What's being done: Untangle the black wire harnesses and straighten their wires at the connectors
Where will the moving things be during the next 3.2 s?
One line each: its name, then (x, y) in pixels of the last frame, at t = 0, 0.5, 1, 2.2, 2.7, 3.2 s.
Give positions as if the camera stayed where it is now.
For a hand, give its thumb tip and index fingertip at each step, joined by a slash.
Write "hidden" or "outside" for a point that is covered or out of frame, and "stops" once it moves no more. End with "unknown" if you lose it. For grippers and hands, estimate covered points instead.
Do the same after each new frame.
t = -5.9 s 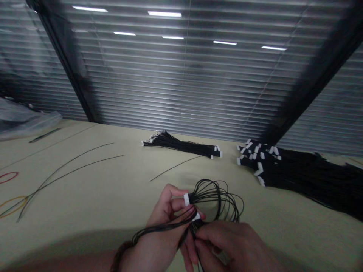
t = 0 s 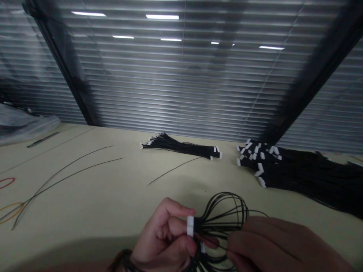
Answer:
black wire harness bunch with white connectors: (207, 230) (207, 231) (206, 233) (203, 236) (203, 229) (203, 219)
left hand: (192, 242)/(193, 219) (194, 240)/(195, 219) (199, 238)/(195, 218) (196, 230)/(197, 218) (199, 215)/(194, 210) (196, 213)/(189, 204)

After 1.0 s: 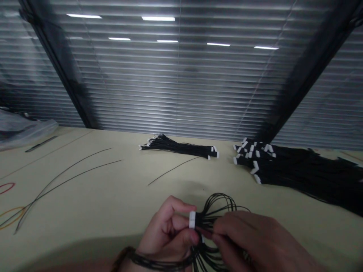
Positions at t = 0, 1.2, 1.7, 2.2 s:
black wire harness bunch with white connectors: (203, 228) (200, 232) (200, 225) (200, 217)
left hand: (196, 233)/(192, 215) (194, 226)/(194, 215) (196, 213)/(192, 208) (194, 211)/(187, 203)
right hand: (221, 236)/(221, 252) (215, 237)/(207, 244) (216, 228)/(214, 229) (209, 265)/(196, 271)

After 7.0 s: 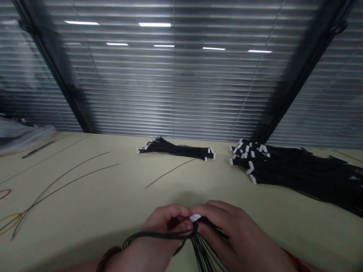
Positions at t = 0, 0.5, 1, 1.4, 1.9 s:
left hand: (202, 228)/(196, 218) (200, 230)/(201, 231) (194, 216)/(194, 212) (197, 245)/(201, 217) (200, 220)/(202, 203)
right hand: (200, 226)/(189, 223) (200, 224)/(191, 214) (206, 215)/(192, 215) (199, 214)/(198, 219) (197, 222)/(195, 224)

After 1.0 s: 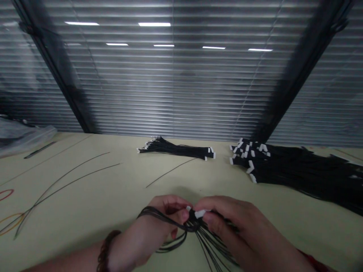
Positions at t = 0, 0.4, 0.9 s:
left hand: (194, 215)/(194, 212) (197, 244)/(201, 216) (200, 219)/(202, 202)
right hand: (206, 214)/(192, 214) (199, 213)/(198, 219) (197, 222)/(195, 223)

